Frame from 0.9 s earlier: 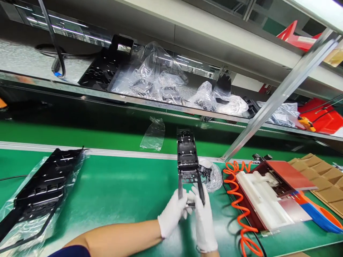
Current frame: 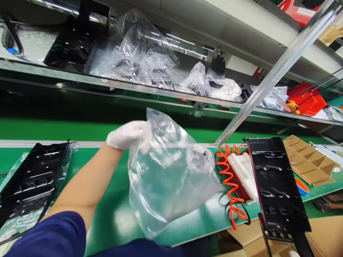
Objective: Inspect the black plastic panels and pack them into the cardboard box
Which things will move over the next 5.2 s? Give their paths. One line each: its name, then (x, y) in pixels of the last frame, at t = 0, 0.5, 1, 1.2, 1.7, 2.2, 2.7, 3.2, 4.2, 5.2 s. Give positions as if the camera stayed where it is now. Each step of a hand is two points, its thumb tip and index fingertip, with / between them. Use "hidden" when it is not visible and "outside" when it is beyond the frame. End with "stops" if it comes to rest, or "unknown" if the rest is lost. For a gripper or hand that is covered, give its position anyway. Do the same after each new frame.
black plastic panel: hidden hidden (240, 216) (229, 209) (220, 235) (215, 220) (215, 217) (215, 216) (177, 200) (155, 196)
clear plastic bag: (148, 161) (149, 181) (142, 178) (147, 183) (167, 201) stops

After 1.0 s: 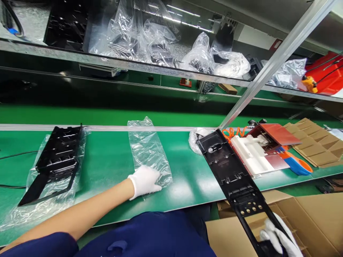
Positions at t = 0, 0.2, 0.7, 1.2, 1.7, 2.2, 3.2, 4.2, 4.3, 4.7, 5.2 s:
black plastic panel: (238, 187) (229, 181) (218, 196) (214, 185) (214, 182) (214, 181) (180, 170) (162, 168) (164, 167) (170, 168) (177, 172)
clear plastic bag: (149, 153) (154, 158) (171, 167) stops
small black plastic insert: hidden hidden hidden hidden hidden hidden hidden hidden hidden (210, 145) (195, 142)
left hand: (162, 182)/(158, 176) (174, 182)/(173, 187) (169, 158)/(174, 145) (161, 150)/(174, 143) (156, 148)/(173, 141) (152, 145)/(171, 139) (147, 137)/(162, 139) (130, 137)/(150, 132) (135, 136)/(155, 132) (145, 135)/(164, 132) (153, 135)/(172, 133)
right hand: (277, 231)/(272, 216) (270, 219)/(265, 207) (295, 230)/(271, 213) (284, 213)/(263, 199) (289, 214)/(268, 196) (291, 215)/(270, 195) (207, 216)/(201, 209) (198, 136)/(199, 138) (206, 135)/(203, 138) (212, 143)/(209, 143) (194, 139)/(195, 144)

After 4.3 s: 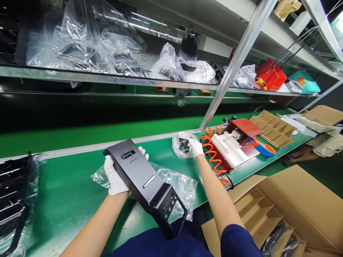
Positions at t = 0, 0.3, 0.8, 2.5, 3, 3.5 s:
black plastic panel: (147, 183) (154, 182) (161, 185) (162, 195) (168, 176) (264, 190)
small black plastic insert: hidden (192, 148) (175, 149) (144, 160) (148, 144) (247, 157)
left hand: (106, 156)/(131, 147) (118, 153)/(142, 145) (128, 151)/(151, 144) (133, 158)/(150, 155) (133, 145)/(148, 139) (177, 177)/(177, 174)
right hand: (187, 139)/(185, 141) (194, 146)/(191, 146) (173, 147)/(175, 151) (140, 155)/(143, 149) (189, 192)/(185, 178) (289, 214)/(281, 204)

